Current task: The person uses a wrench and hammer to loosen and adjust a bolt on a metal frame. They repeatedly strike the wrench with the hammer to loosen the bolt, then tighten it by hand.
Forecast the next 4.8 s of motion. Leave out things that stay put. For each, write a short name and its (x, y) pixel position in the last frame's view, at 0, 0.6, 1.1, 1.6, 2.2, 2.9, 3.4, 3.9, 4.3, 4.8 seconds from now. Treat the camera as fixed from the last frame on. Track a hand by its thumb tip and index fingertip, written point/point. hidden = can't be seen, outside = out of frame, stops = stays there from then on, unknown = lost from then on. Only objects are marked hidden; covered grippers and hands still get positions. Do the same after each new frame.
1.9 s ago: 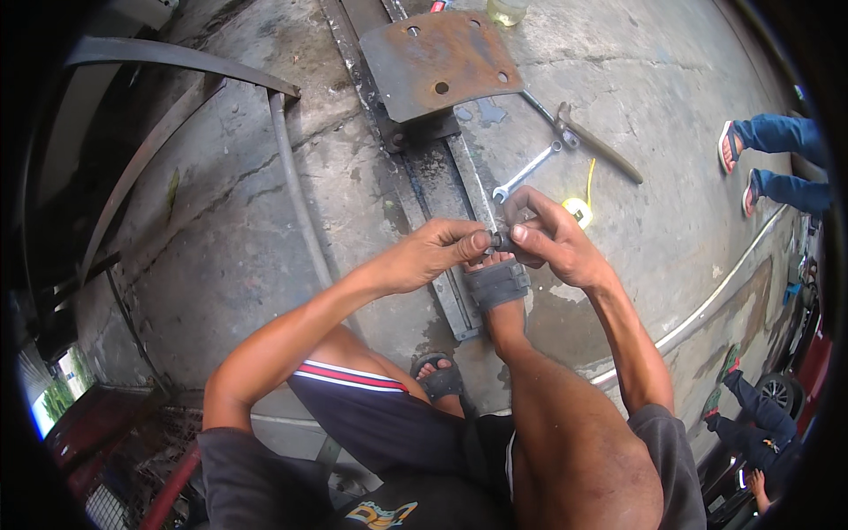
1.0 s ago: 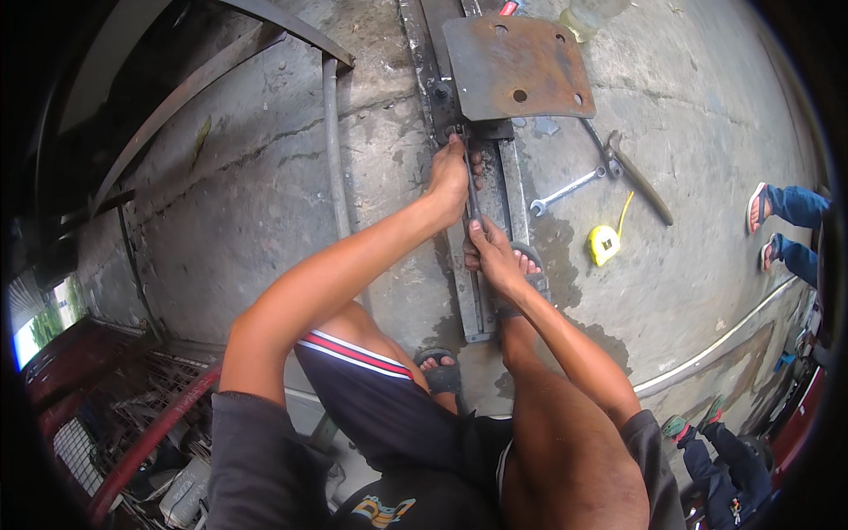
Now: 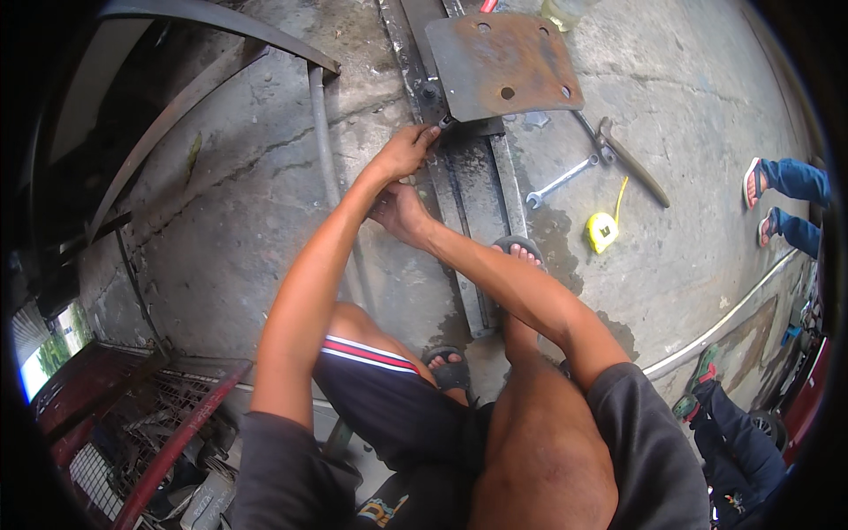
metal socket wrench: (408, 166) (424, 181) (445, 190) (478, 186) (441, 191) (489, 187) (498, 178) (437, 194) (413, 171) (498, 175)
left hand: (441, 127)/(439, 140) (448, 125)/(444, 150) (455, 129)/(457, 156) (458, 124)/(467, 143) (444, 122)/(457, 154) (456, 129)/(485, 158) (457, 120)/(486, 142) (433, 127)/(449, 170) (452, 117)/(438, 156) (454, 131)/(484, 141)
right hand: (382, 179)/(362, 181) (404, 182)/(381, 194) (422, 210)/(423, 222) (464, 197)/(450, 212) (451, 188)/(425, 220) (499, 205)/(490, 216) (507, 178)/(514, 212) (441, 207)/(435, 231) (373, 193)/(370, 193) (510, 182)/(524, 213)

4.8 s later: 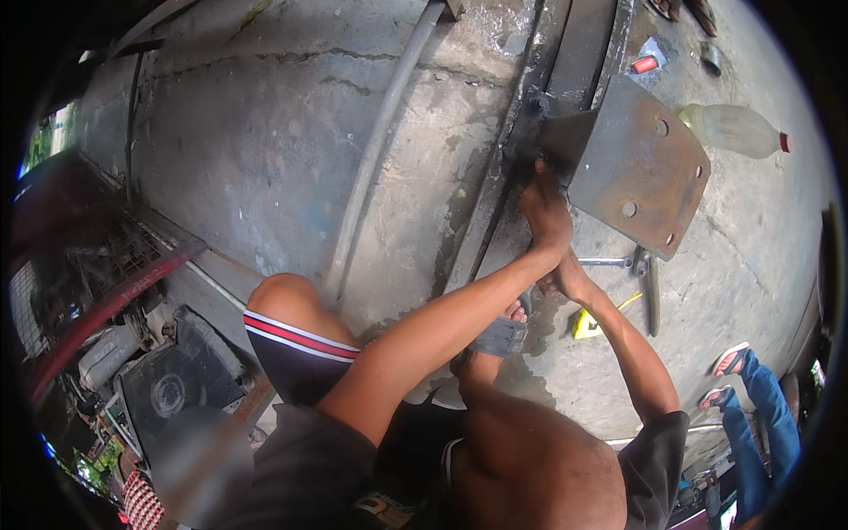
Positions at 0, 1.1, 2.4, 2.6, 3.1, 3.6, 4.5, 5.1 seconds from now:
metal socket wrench: (546, 225) (532, 237) (528, 211) (495, 224) (444, 128) (477, 90) (462, 138) (521, 236)
left hand: (540, 163)/(556, 186) (544, 173)/(546, 210) (546, 157)/(539, 189) (507, 153)/(509, 189) (529, 139)/(483, 141) (553, 159)/(504, 132) (555, 162)/(500, 162) (548, 156)/(540, 193)
right hand: (550, 236)/(542, 269) (539, 250)/(517, 284) (521, 232)/(501, 260) (483, 237)/(465, 255) (406, 118)/(381, 121) (461, 73)/(427, 62) (436, 107)/(430, 141) (486, 240)/(483, 249)

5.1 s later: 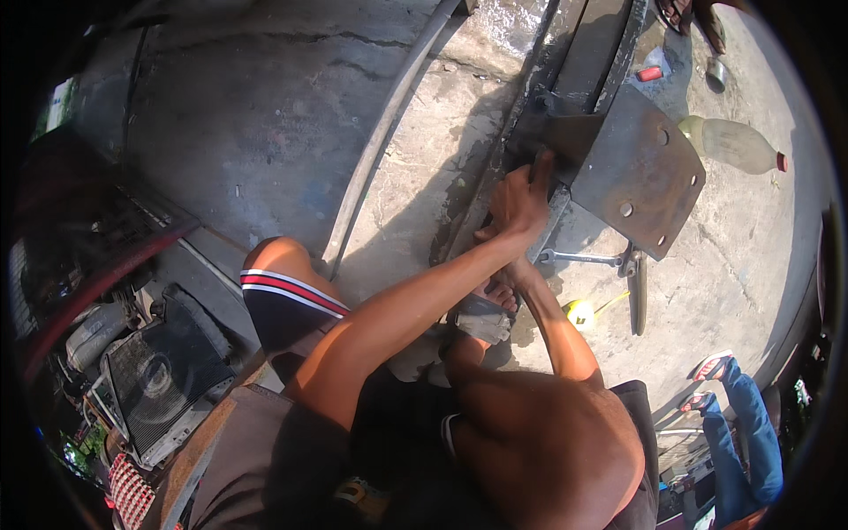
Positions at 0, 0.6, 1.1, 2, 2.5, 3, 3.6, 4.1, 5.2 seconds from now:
metal socket wrench: (517, 228) (499, 200) (474, 105) (548, 223) (534, 224) (522, 225) (496, 217) (500, 217) (451, 122)
left hand: (549, 153)/(537, 187) (547, 145)/(518, 180) (549, 153)/(491, 132) (553, 156)/(563, 184) (545, 140)/(550, 175) (543, 147)/(545, 177) (532, 147)/(527, 179) (538, 148)/(529, 186) (552, 152)/(501, 147)
right hand: (482, 230)/(478, 239) (467, 202)/(449, 204) (418, 82)/(409, 93) (539, 243)/(542, 260) (526, 252)/(535, 272) (511, 245)/(508, 265) (484, 239)/(480, 258) (488, 244)/(480, 262) (425, 93)/(397, 102)

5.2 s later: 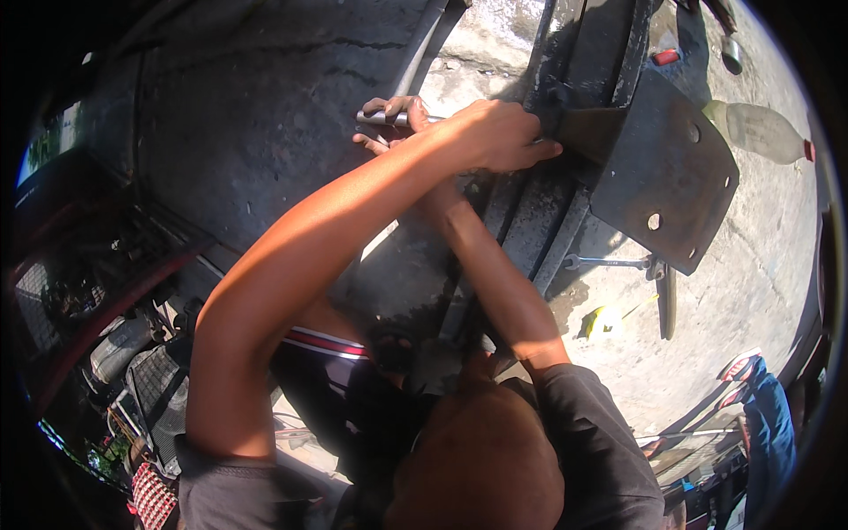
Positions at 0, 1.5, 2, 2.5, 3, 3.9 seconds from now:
metal socket wrench: (450, 127) (469, 132) (493, 203) (531, 225) (485, 189) (470, 155)
left hand: (563, 151)/(509, 149) (550, 158)/(520, 152) (565, 154)/(540, 178) (567, 166)/(557, 183) (560, 149)/(532, 171) (560, 158)/(530, 165)
right hand: (418, 98)/(390, 111) (441, 90)/(437, 129) (453, 202)/(471, 228) (503, 245)/(499, 250) (447, 184)/(446, 201) (427, 133)/(425, 162)

